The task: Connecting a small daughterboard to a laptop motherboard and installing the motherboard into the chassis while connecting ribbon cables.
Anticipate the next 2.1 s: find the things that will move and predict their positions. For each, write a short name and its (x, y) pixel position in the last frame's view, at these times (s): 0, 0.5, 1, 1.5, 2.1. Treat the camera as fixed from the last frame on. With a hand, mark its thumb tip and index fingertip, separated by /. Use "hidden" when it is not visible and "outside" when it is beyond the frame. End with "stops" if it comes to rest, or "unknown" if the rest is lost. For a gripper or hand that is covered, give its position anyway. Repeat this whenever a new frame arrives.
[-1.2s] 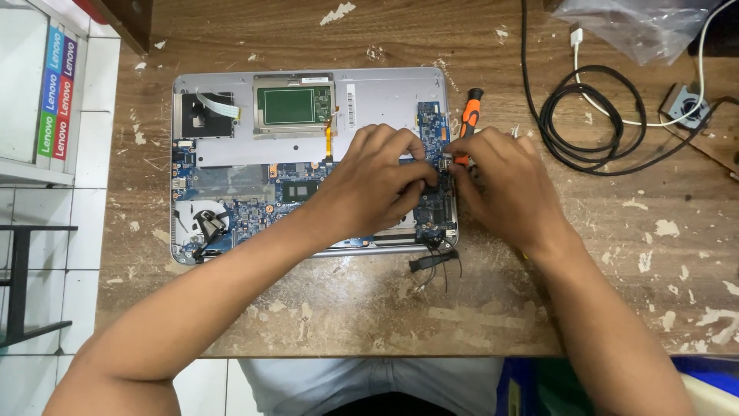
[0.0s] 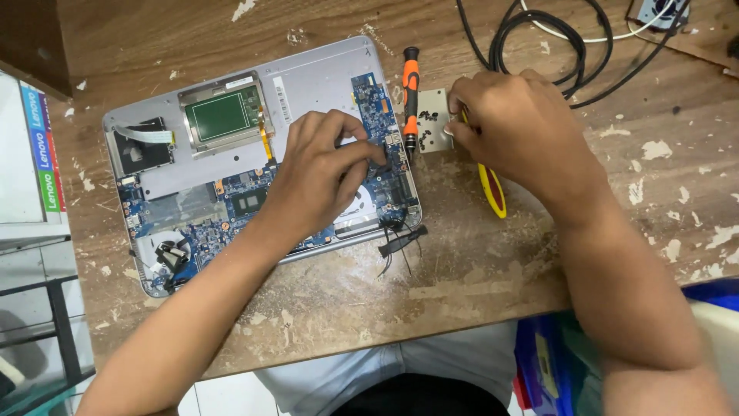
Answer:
orange and black screwdriver: (411, 95) (411, 95) (407, 93) (427, 80) (456, 62)
small silver metal bracket: (447, 131) (465, 92) hidden hidden hidden
right hand: (457, 125)/(471, 118) (477, 100)/(483, 83) (413, 118)/(398, 105) (415, 104)/(427, 99) (439, 75)/outside

